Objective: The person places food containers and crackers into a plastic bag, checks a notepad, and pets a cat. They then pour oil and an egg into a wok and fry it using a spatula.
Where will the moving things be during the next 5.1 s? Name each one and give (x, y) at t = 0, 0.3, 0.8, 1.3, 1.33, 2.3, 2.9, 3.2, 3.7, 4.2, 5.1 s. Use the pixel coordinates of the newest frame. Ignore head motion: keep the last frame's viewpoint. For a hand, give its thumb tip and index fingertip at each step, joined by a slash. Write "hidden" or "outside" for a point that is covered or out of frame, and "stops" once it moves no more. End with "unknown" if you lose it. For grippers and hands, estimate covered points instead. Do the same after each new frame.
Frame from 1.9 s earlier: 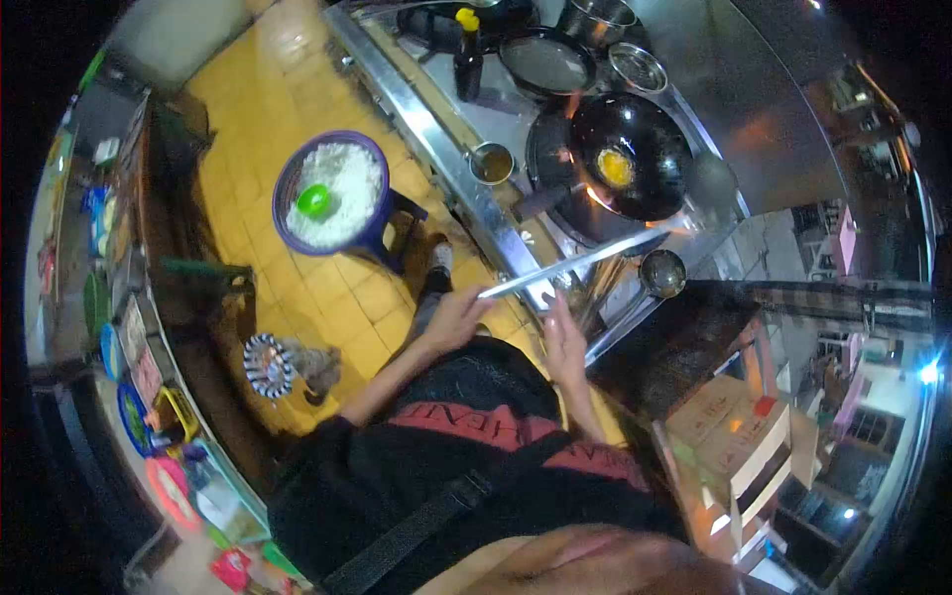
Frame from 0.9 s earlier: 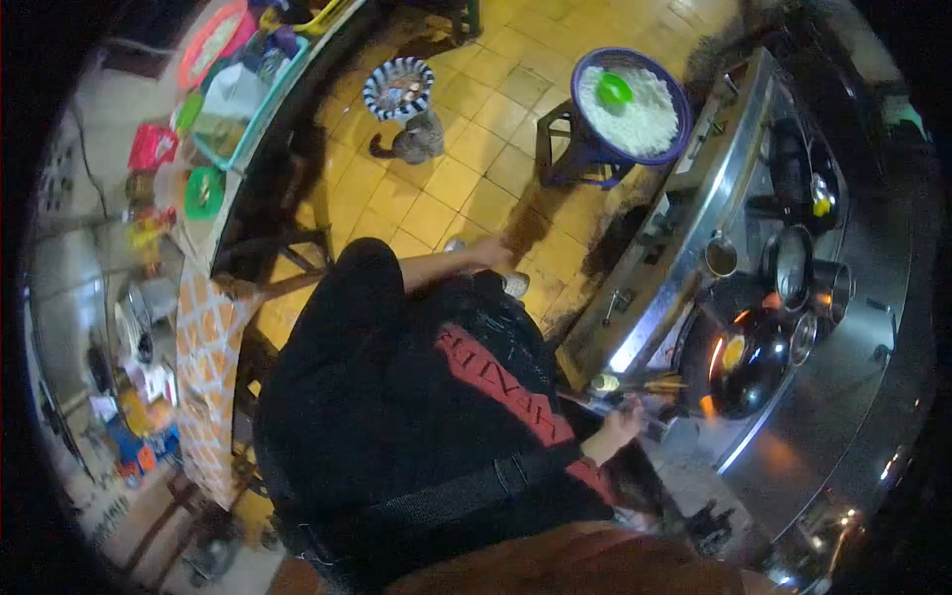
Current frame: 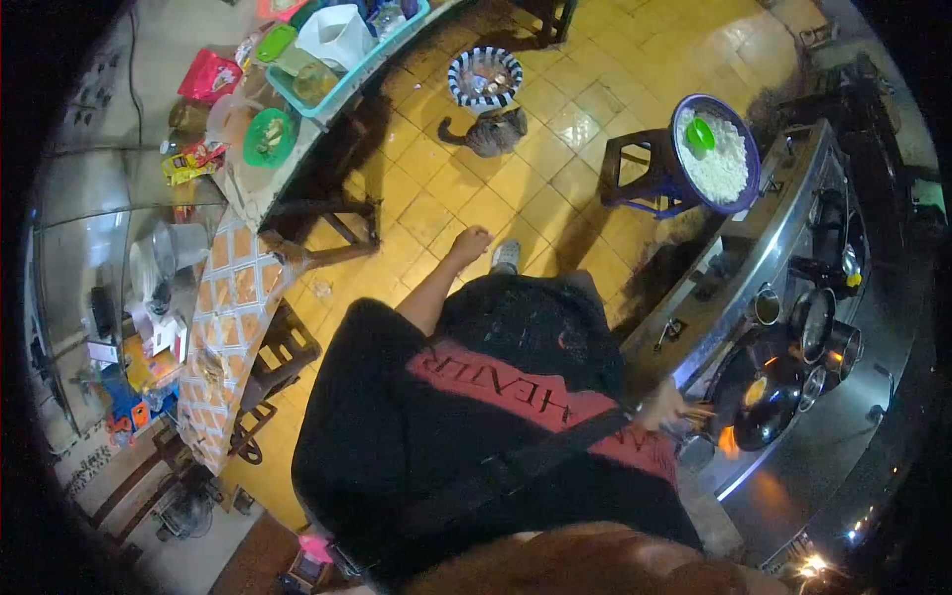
left hand: (488, 234)/(486, 234) (441, 279)/(440, 278) (529, 251)/(521, 251) (536, 240)/(525, 244) (530, 242)/(519, 247) (557, 127)/(527, 139) (551, 138)/(521, 144) unknown
right hand: (681, 375)/(678, 392) (678, 305)/(709, 314) (677, 279)/(686, 273) (695, 277)/(700, 272) (695, 277)/(699, 273) (638, 340)/(640, 345) (634, 338)/(639, 341) (634, 339)/(637, 341) (630, 346)/(636, 345) (635, 335)/(639, 335) (638, 327)/(642, 330)

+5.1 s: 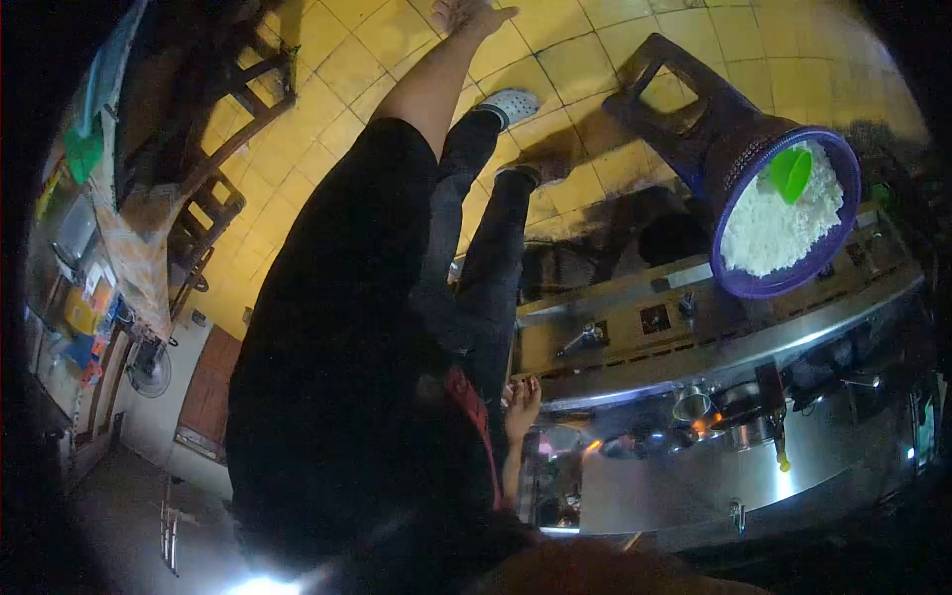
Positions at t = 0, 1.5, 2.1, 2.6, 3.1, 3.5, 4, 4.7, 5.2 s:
long-handled metal spatula: (544, 461) (544, 461) (544, 461) (544, 461) (544, 461) (544, 461) (551, 455) (607, 475) (622, 480)
right hand: (522, 381)/(532, 373) (519, 380)/(528, 371) (524, 380)/(533, 370) (524, 377)/(532, 369) (562, 430)/(572, 432) (513, 455)/(519, 462) (532, 430)/(524, 425) (572, 459)/(576, 461) (616, 498)/(612, 497)

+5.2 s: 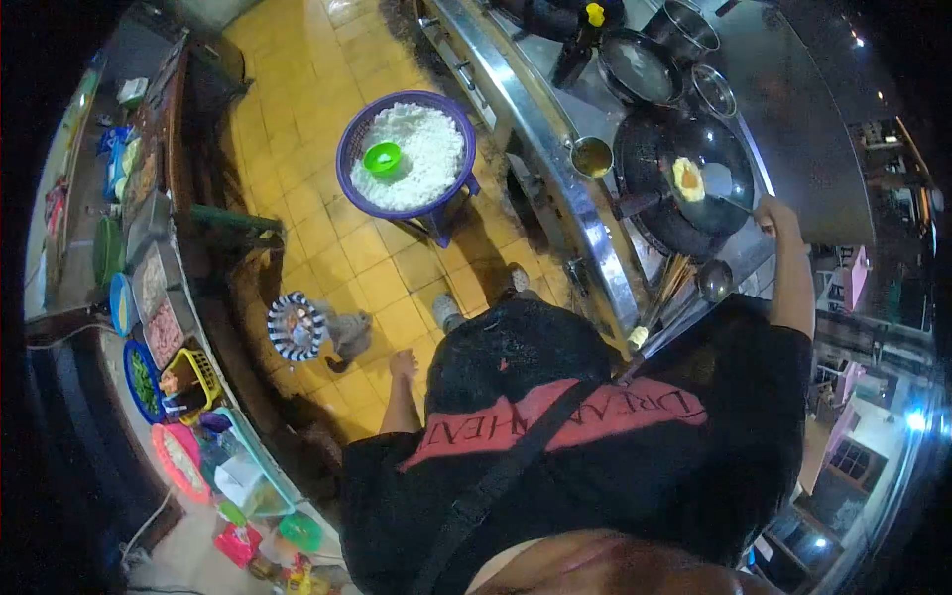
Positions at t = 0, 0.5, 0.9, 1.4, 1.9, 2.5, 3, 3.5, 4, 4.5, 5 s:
long-handled metal spatula: (739, 205) (734, 205) (734, 207) (720, 240) (705, 239) (695, 227) (698, 214) (709, 198) (702, 222) (709, 198) (704, 206)
left hand: (403, 343)/(410, 346) (442, 310)/(441, 318) (438, 275)/(439, 278) (485, 207)/(500, 192) (556, 448)/(592, 439) (456, 264)/(454, 247) (426, 392)/(421, 399) (433, 343)/(433, 344) (426, 339)/(425, 344) (420, 331)/(408, 328) (337, 347)/(303, 360)
right hand: (760, 211)/(761, 216) (775, 225)/(779, 228) (759, 236)/(764, 242) (697, 298)/(711, 286) (673, 306)/(683, 301) (686, 275)/(685, 275) (679, 247)/(677, 252) (696, 229)/(687, 227) (702, 260)/(697, 264) (700, 213)/(692, 214) (690, 215)/(704, 210)

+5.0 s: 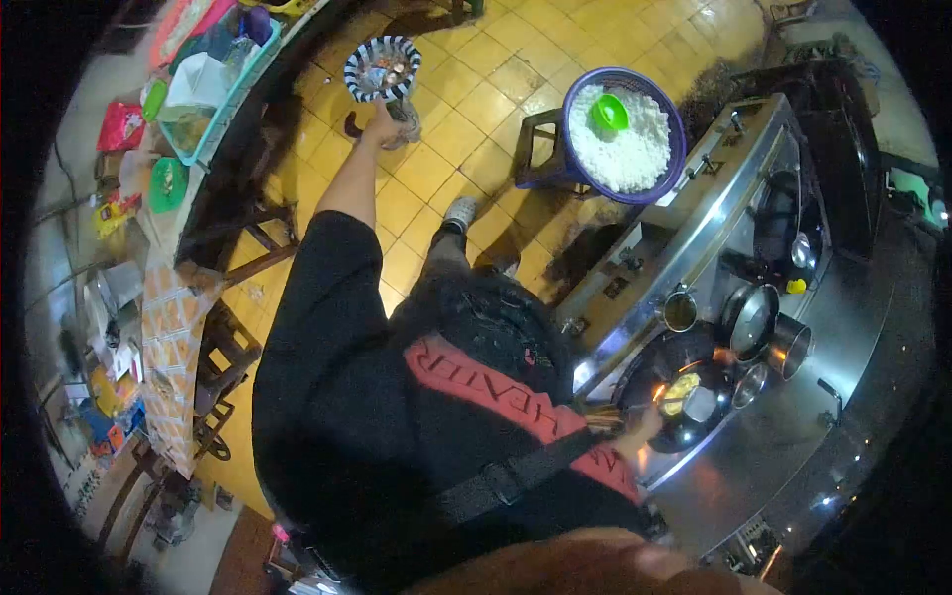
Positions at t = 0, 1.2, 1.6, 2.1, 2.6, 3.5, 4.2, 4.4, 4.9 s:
left hand: (411, 128)/(377, 94) (442, 118)/(416, 124) (433, 131)/(408, 133) (434, 122)/(408, 119) (442, 135)/(418, 119) (527, 180)/(528, 177) (561, 207)/(557, 209) (545, 227)/(541, 226) (534, 187)/(529, 189)
right hand: (663, 411)/(670, 420) (579, 353)/(600, 343) (576, 362)/(594, 353) (575, 353)/(592, 342) (564, 336)/(583, 324) (600, 409)/(612, 412) (551, 411)/(558, 421) (609, 421)/(611, 432) (658, 439)/(656, 439)

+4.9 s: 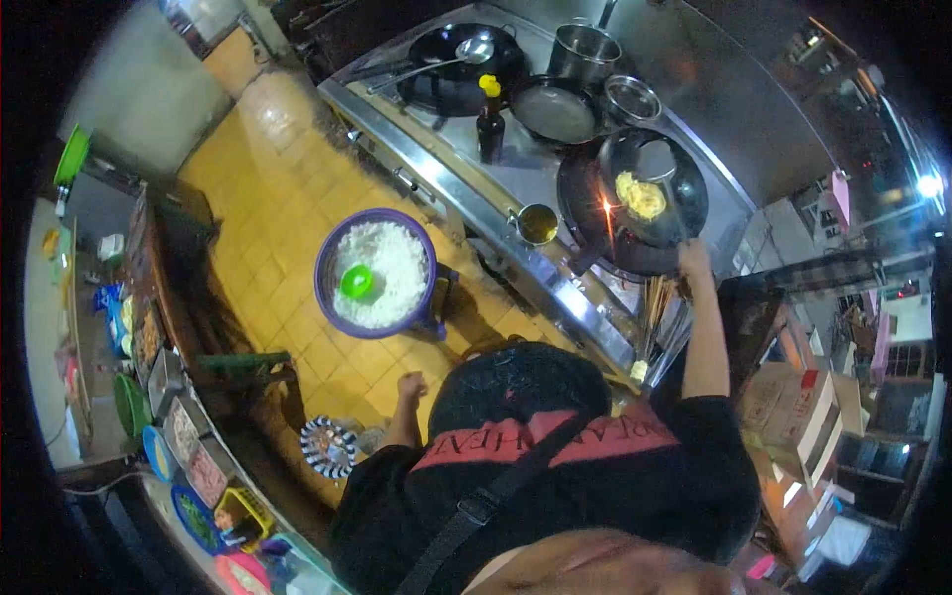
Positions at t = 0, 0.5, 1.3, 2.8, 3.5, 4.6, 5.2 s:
long-handled metal spatula: (674, 204) (702, 193) (675, 212) (692, 186) (681, 208) (674, 250) (674, 231)
fried egg: (640, 195) (635, 200) (616, 199) (632, 201) (618, 191) (627, 211) (641, 193)
left hand: (423, 365)/(425, 368) (447, 388)/(446, 391) (454, 443)/(451, 442) (432, 398)/(434, 404) (453, 435)/(448, 439) (445, 371)/(443, 370) (440, 385)/(434, 384)
right hand: (681, 239)/(683, 239) (724, 220)/(728, 221) (729, 189)/(731, 200) (719, 203)/(721, 204) (736, 204)/(743, 207) (703, 306)/(709, 291) (708, 256)/(702, 256)

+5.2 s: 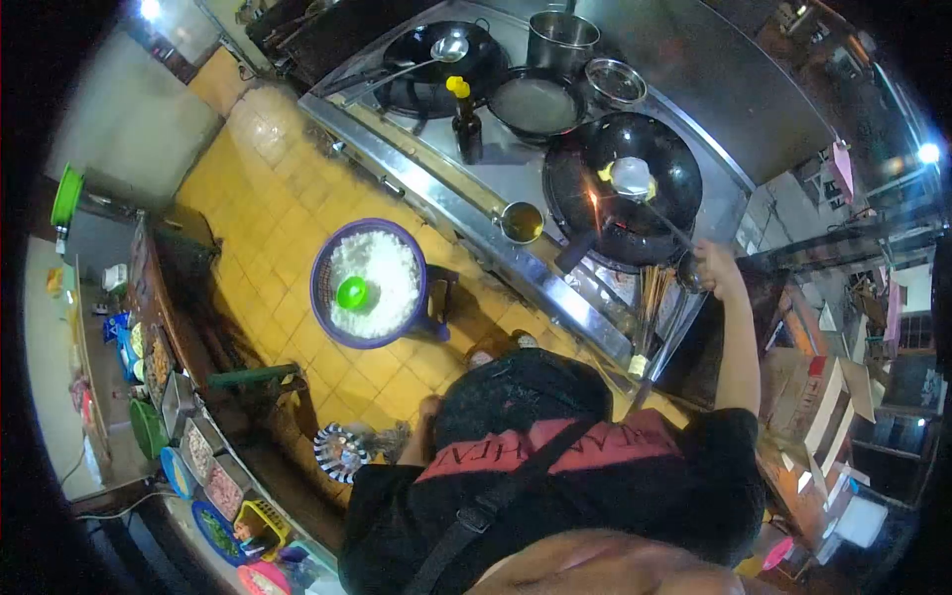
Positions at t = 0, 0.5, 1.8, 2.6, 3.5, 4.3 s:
long-handled metal spatula: (663, 219) (661, 192) (656, 201) (662, 180) (653, 161) (672, 193)
fried egg: (626, 181) (638, 144) (646, 151) stops
left hand: (440, 389)/(435, 388) (467, 347)/(468, 345) (444, 376)/(444, 378) (450, 371)/(450, 372) (448, 375)/(450, 375) (442, 380)/(442, 380)
right hand: (700, 244)/(694, 245) (679, 235)/(678, 229) (678, 233)/(681, 228) (667, 202)/(668, 207) (672, 173)/(668, 173) (690, 220)/(693, 218)

